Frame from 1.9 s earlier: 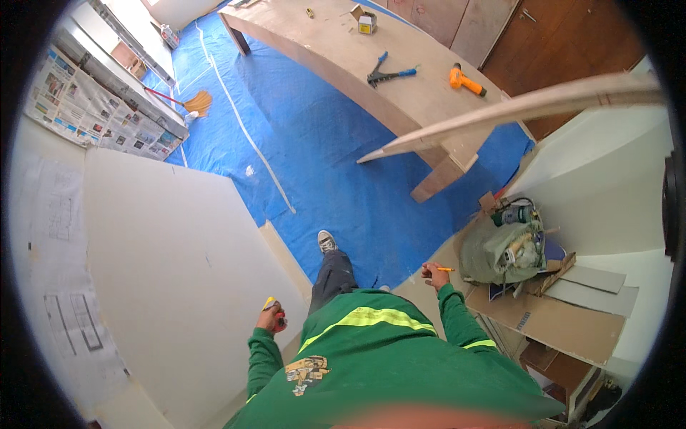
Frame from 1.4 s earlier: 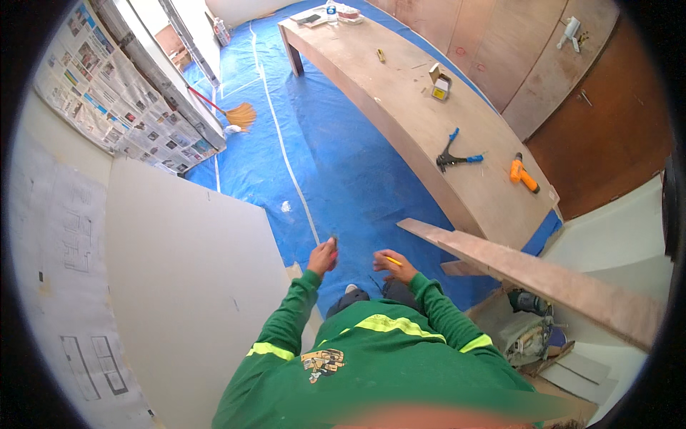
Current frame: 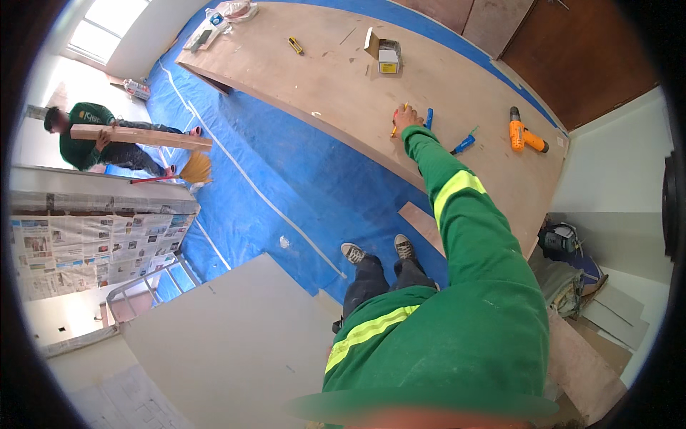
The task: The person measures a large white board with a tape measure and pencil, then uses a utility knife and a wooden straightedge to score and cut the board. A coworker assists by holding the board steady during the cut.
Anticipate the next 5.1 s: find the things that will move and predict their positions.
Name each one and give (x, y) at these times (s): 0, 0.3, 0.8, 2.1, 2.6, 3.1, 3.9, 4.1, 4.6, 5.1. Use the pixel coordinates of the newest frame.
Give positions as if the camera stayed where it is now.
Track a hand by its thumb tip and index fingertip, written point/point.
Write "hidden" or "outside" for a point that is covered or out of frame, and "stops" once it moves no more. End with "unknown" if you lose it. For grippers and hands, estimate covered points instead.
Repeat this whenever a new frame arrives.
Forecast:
yellow pencil: (394, 123) (446, 123) (496, 162) (488, 165) hidden hidden hidden hidden hidden hidden
yellow and black utility knife: (296, 45) (296, 45) (296, 45) (296, 45) (296, 45) (309, 42) (269, 141) (258, 243) (270, 337) (257, 370)
left hand: (322, 336)/(328, 337) (319, 321)/(323, 321) (324, 309)/(329, 310) (329, 295)/(332, 295) (312, 302)/(316, 302) (370, 264)/(377, 264) (373, 269)/(379, 267) (363, 288)/(366, 284) (330, 342)/(332, 336) (322, 393)/(327, 381)
right hand: (397, 126)/(402, 108) (449, 122)/(458, 114) (493, 175)/(501, 178) (451, 160)/(458, 145) (353, 87)/(340, 79) (312, 33)/(303, 38) (279, 129)/(277, 135) (271, 229)/(272, 234) (274, 325)/(280, 320) (263, 360)/(267, 355)

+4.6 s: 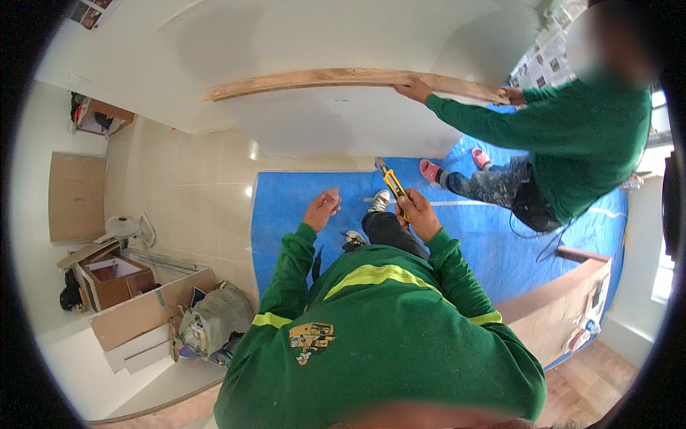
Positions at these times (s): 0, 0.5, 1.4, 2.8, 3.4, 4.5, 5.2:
yellow and black utility knife: (396, 190) (374, 119) (304, 124) (235, 134) (241, 130) (234, 106) (230, 123)
long wooden straightedge: (367, 77) (367, 77) (338, 86) (325, 86) (325, 86) (315, 90) (320, 90)
left hand: (335, 196)/(336, 192) (290, 130)/(295, 134) (219, 101)/(221, 102) (223, 104)/(228, 96) (208, 107)/(227, 101) (223, 115)/(223, 103) (229, 110)/(233, 102)
right hand: (400, 199)/(399, 204) (377, 135)/(378, 141) (316, 142)/(315, 150) (247, 147)/(249, 153) (253, 145)/(253, 150) (246, 118)/(249, 125) (242, 138)/(245, 143)

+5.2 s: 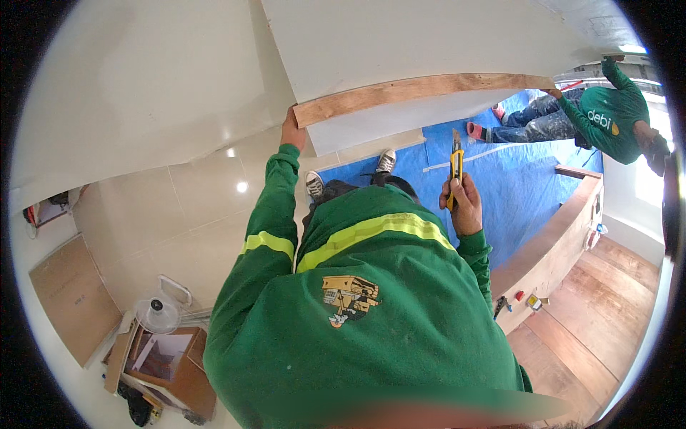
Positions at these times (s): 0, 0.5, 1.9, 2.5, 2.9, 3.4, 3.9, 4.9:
yellow and black utility knife: (456, 168) (456, 167) (476, 157) (547, 106) (548, 90) (547, 88) (546, 88) (519, 85)
long wooden straightedge: (429, 85) (428, 85) (423, 74) (411, 86) (405, 105) (406, 112) (414, 113) (416, 96)
left hand: (301, 119)/(301, 107) (298, 118)/(297, 105) (278, 115)/(272, 105) (249, 129)/(241, 123) (248, 136)/(237, 131) (249, 142)/(238, 138) (247, 142)/(235, 138) (265, 138)/(260, 131)
right hand: (456, 179)/(449, 181) (456, 178)/(449, 179) (477, 164)/(468, 163) (548, 106)/(548, 104) (548, 87)/(545, 89) (544, 85)/(548, 84) (544, 90)/(547, 85) (518, 83)/(516, 82)

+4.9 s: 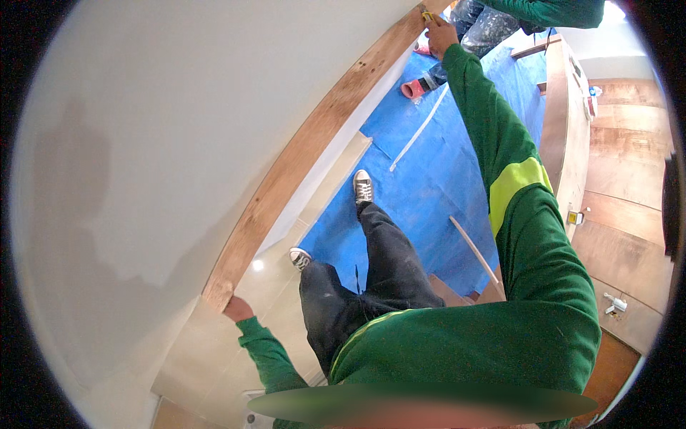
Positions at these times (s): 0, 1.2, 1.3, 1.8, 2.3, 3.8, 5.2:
yellow and black utility knife: (428, 19) (310, 156) (298, 175) (246, 262) (204, 367) (401, 297) (469, 239)
long wooden straightedge: (326, 120) (294, 164) (295, 158) (297, 151) (292, 157) (464, 203) (603, 220)
left hand: (225, 289)/(216, 284) (236, 265)/(217, 257) (235, 263)/(216, 256) (239, 258)/(220, 253) (236, 257)/(218, 253) (364, 324)/(358, 312) (178, 354)/(165, 328)
right hand: (426, 19)/(422, 18) (307, 170)/(311, 149) (295, 191)/(299, 168) (247, 277)/(250, 252) (215, 373)/(199, 360) (386, 303)/(390, 292) (452, 264)/(467, 232)

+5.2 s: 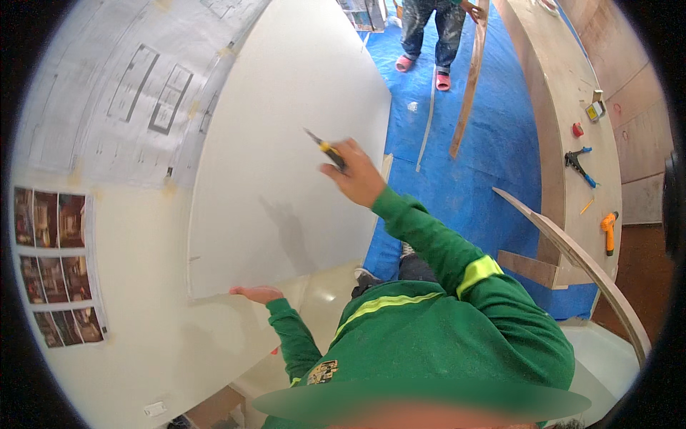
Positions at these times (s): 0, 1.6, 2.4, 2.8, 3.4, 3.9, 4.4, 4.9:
yellow and black utility knife: (331, 153) (533, 149) (455, 182) (429, 196) (492, 271) (437, 310) (420, 306) (416, 305)
large white board: (295, 150) (473, 205) (457, 167) (464, 150) (391, 179) (372, 178) (354, 185) (377, 180)
left hand: (233, 290)/(232, 287) (449, 266)/(462, 270) (444, 177)/(451, 171) (469, 271)/(466, 253) (347, 274)/(351, 261) (321, 260)/(323, 248) (275, 300)/(299, 290) (359, 288)/(374, 282)
right hand: (325, 169)/(330, 151) (538, 169)/(530, 156) (473, 200)/(477, 189) (448, 207)/(450, 200) (479, 271)/(482, 275) (444, 295)/(431, 301) (423, 292)/(414, 295) (415, 291)/(407, 298)

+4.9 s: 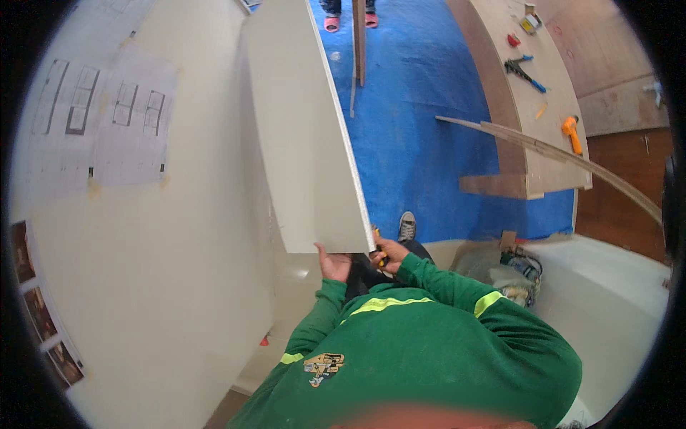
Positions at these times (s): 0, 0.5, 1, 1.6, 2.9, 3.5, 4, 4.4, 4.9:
yellow and black utility knife: (378, 247) (360, 248) (383, 104) outside outside outside outside outside outside
large white board: (305, 129) (292, 127) (298, 120) (311, 115) (318, 110) stops
left hand: (313, 245)/(327, 234) (298, 241)/(310, 232) (306, 240)/(321, 234) (312, 254)/(330, 257) stops
right hand: (372, 231)/(366, 241) (350, 240)/(353, 250) (375, 107)/(384, 112) outside outside outside outside outside outside

